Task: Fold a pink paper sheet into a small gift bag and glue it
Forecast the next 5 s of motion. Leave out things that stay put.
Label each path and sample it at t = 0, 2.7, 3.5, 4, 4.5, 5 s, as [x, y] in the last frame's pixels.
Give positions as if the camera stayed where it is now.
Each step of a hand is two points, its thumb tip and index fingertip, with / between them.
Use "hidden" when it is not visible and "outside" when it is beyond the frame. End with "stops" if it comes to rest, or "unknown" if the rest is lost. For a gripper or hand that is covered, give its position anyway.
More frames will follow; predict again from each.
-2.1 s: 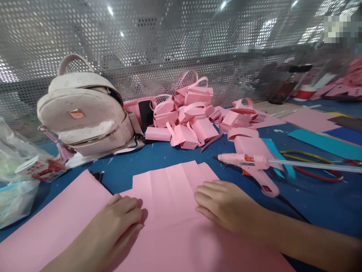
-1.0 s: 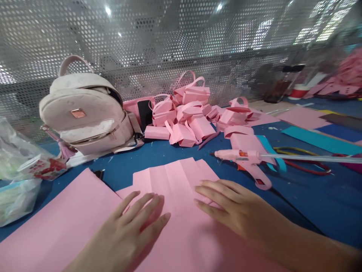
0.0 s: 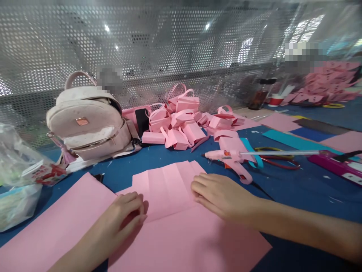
creased pink paper sheet: [167, 190] [170, 193] [174, 199] [170, 196] [166, 194] [166, 193]
left hand: [143, 209]/[139, 223] [155, 240]/[166, 220] unknown
right hand: [195, 194]/[199, 199] [190, 196]/[180, 179] [193, 220]/[182, 225] [200, 204]/[186, 206] [197, 196]/[189, 197] [189, 199]/[197, 204]

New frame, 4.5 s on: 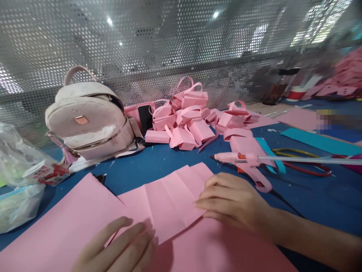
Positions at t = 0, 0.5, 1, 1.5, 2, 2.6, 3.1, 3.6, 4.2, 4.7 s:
creased pink paper sheet: [171, 206] [171, 202] [171, 202] [178, 194] [185, 198] [187, 197] [197, 201] [200, 204] [198, 201] [190, 196]
left hand: [142, 247]/[156, 241] [159, 233]/[164, 223] [161, 241]/[174, 232] [172, 220]/[183, 218] [167, 222]/[189, 223] [194, 213]/[197, 208] [202, 211]/[209, 222] [197, 214]/[203, 226] [189, 206]/[190, 216] [170, 197]/[172, 207]
right hand: [208, 211]/[198, 210] [198, 210]/[207, 216] [199, 216]/[195, 223] [209, 211]/[203, 217] [211, 211]/[212, 215] [213, 212]/[214, 215] [215, 215]/[217, 218] [217, 216]/[218, 218] [217, 204]/[220, 207] [214, 195]/[220, 204]

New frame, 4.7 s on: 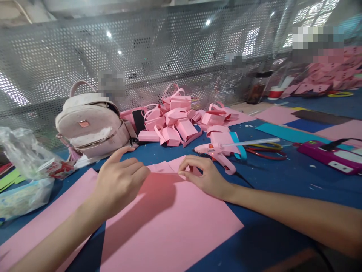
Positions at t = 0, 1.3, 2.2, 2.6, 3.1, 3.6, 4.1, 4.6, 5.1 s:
creased pink paper sheet: [161, 170] [150, 191] [148, 185] [148, 188] stops
left hand: [144, 167]/[148, 177] [159, 210]/[168, 202] [156, 202]/[167, 200] [156, 205]/[168, 200] [153, 202]/[167, 197] [162, 210]/[170, 198] [159, 210]/[172, 198] stops
right hand: [180, 171]/[184, 176] [174, 194]/[175, 198] [168, 182]/[171, 189] [165, 186]/[172, 189] [166, 187]/[170, 190] [166, 187]/[170, 190] [166, 181]/[169, 182] [176, 191]/[174, 196] [188, 180]/[187, 186]

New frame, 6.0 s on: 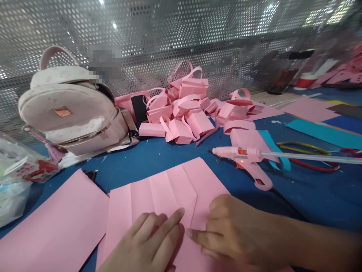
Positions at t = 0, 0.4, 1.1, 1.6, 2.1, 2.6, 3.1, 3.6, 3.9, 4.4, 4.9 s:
creased pink paper sheet: [154, 212] [155, 213] [174, 219] [214, 250] [213, 250] [213, 247] [211, 243] [209, 244] [210, 245] [208, 244] [209, 240]
left hand: [174, 248]/[179, 225] [169, 244]/[182, 228] [148, 260]/[160, 242] [162, 261]/outside [171, 264]/[188, 232] [173, 257]/[185, 230] [175, 268]/[187, 228] [175, 259]/[186, 222] [172, 257]/[187, 225] [173, 254]/[186, 224] [174, 249]/[186, 222]
right hand: [206, 247]/[191, 238] [200, 246]/[194, 247] [215, 186]/[198, 188] [192, 202]/[189, 195] [191, 213]/[188, 205] [191, 212]/[193, 215] [191, 203]/[189, 211] [191, 205]/[194, 203] [190, 205]/[191, 208] [193, 211]/[191, 217] [197, 208]/[199, 217]

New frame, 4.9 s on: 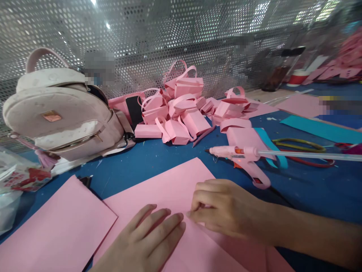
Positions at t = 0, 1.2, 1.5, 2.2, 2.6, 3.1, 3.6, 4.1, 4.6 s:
creased pink paper sheet: [208, 245] [209, 244] [208, 249] [208, 249] [211, 256] [213, 260] [210, 256] outside outside
left hand: [172, 256]/[184, 226] [170, 257]/[184, 225] [171, 258]/[186, 226] [167, 250]/[186, 225] [184, 271]/[200, 229] [186, 270]/[202, 228] [163, 249]/[201, 228] [153, 256]/[206, 235] outside
right hand: [195, 211]/[197, 221] [196, 219]/[198, 228] [196, 238]/[195, 229] [198, 218]/[195, 221] [200, 220]/[196, 224] [199, 224]/[188, 223] [198, 218]/[184, 219] [236, 222]/[218, 220] [202, 238]/[200, 221]

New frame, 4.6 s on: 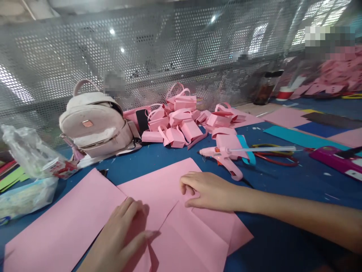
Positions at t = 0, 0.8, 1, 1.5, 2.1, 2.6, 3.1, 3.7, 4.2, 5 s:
creased pink paper sheet: [189, 236] [171, 205] [170, 201] [171, 211] [169, 204] [167, 196] [167, 196] [166, 192] [163, 190] [166, 196]
left hand: [153, 226]/[146, 224] [150, 204]/[152, 194] [153, 199]/[154, 189] [149, 183]/[136, 202] [150, 186]/[136, 208] [152, 184]/[139, 208] [152, 185]/[136, 206] [149, 182]/[138, 203] unknown
right hand: [186, 205]/[185, 195] [180, 176]/[180, 173] [182, 174]/[185, 176] [176, 173]/[193, 177] [172, 179]/[196, 182] [176, 183]/[197, 186] [179, 181]/[200, 192] [179, 168]/[193, 179] [178, 172]/[193, 180] [179, 178]/[195, 180]

